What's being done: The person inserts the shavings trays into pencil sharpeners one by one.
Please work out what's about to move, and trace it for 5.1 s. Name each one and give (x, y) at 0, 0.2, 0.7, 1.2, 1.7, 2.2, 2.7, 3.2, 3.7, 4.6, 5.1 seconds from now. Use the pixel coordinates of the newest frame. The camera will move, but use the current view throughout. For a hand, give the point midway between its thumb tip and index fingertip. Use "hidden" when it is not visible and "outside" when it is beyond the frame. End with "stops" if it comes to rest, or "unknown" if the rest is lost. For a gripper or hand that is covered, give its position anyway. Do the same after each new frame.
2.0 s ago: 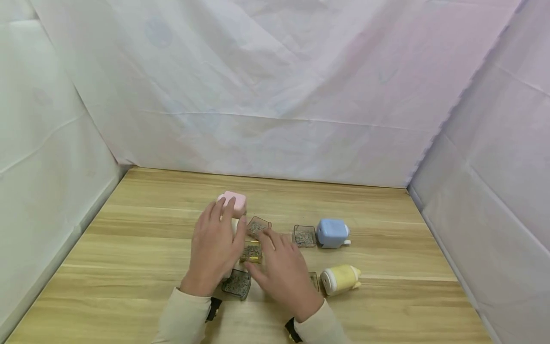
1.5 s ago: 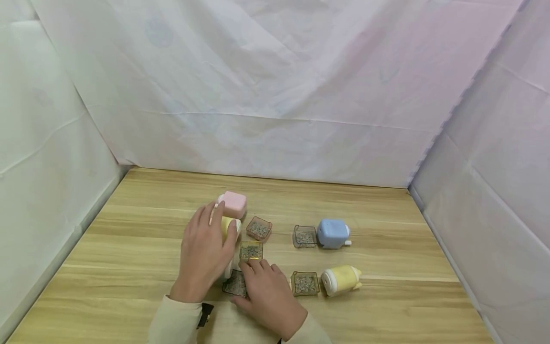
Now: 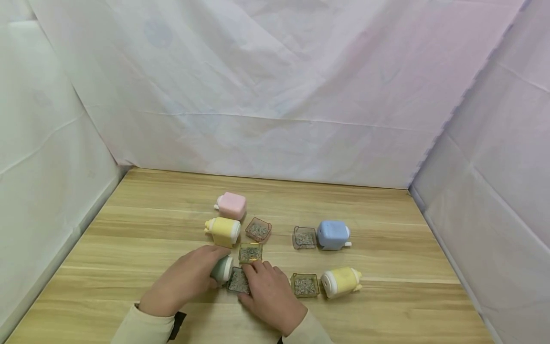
dark green transparent shavings tray: (241, 281) (240, 280) (234, 280) (230, 280) (228, 280) (227, 282) (227, 283) (226, 284) (225, 284) hidden hidden
left hand: (222, 273) (223, 276) (223, 279) (221, 279) (221, 279) (224, 280) (223, 281) (221, 281) (221, 281) (230, 277) (227, 252)
right hand: (240, 284) (240, 283) (235, 280) (227, 283) (223, 278) (229, 277) (234, 289) (233, 288) (228, 287) (236, 278) (247, 245)

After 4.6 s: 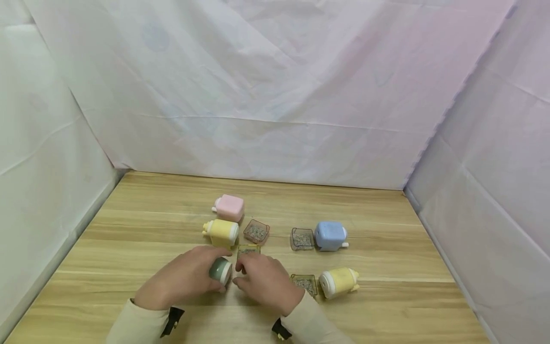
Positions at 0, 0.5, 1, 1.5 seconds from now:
left hand: (228, 278) (226, 253) (220, 235) (226, 229)
right hand: (235, 279) (245, 246) (251, 252) (251, 253)

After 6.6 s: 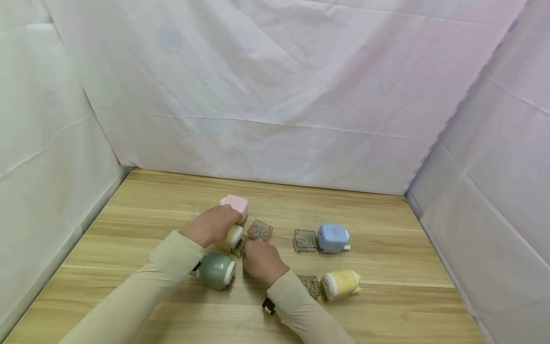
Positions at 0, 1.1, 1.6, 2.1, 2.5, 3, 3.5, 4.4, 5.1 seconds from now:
pink transparent shavings tray: (260, 231) (260, 231) (260, 231) (260, 231) (255, 232) (257, 232) (256, 229) (256, 228) (252, 222)
left hand: (229, 231) (229, 231) (229, 231) (229, 231) (235, 235) (239, 203) (242, 201) (241, 211) (240, 211)
right hand: (247, 256) (240, 254) (239, 253) (244, 254) (253, 237) (260, 226) (257, 239) (258, 239) (256, 231)

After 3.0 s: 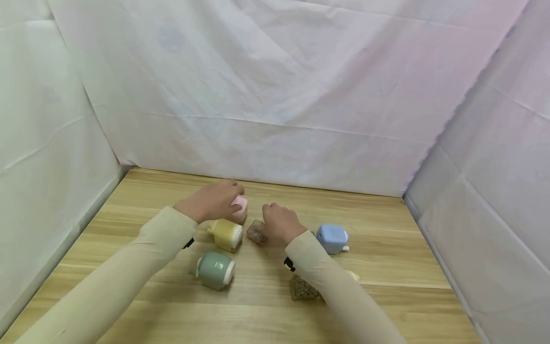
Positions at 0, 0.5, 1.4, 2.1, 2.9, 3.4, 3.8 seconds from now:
pink transparent shavings tray: (257, 232) (256, 229) (256, 228) (252, 222) (247, 218) stops
right hand: (260, 226) (257, 239) (258, 239) (255, 231) (243, 222) (246, 216) unknown

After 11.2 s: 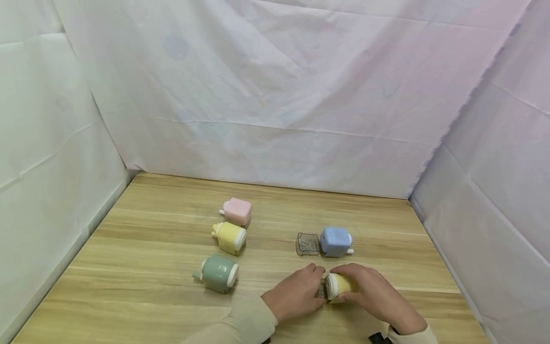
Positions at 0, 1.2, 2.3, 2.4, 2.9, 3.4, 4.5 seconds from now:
left hand: (324, 291) (307, 291) (318, 299) (319, 299) (321, 299) (317, 257) (306, 245)
right hand: (334, 290) (334, 291) (334, 290) (334, 291) (334, 290) (339, 278) (338, 238)

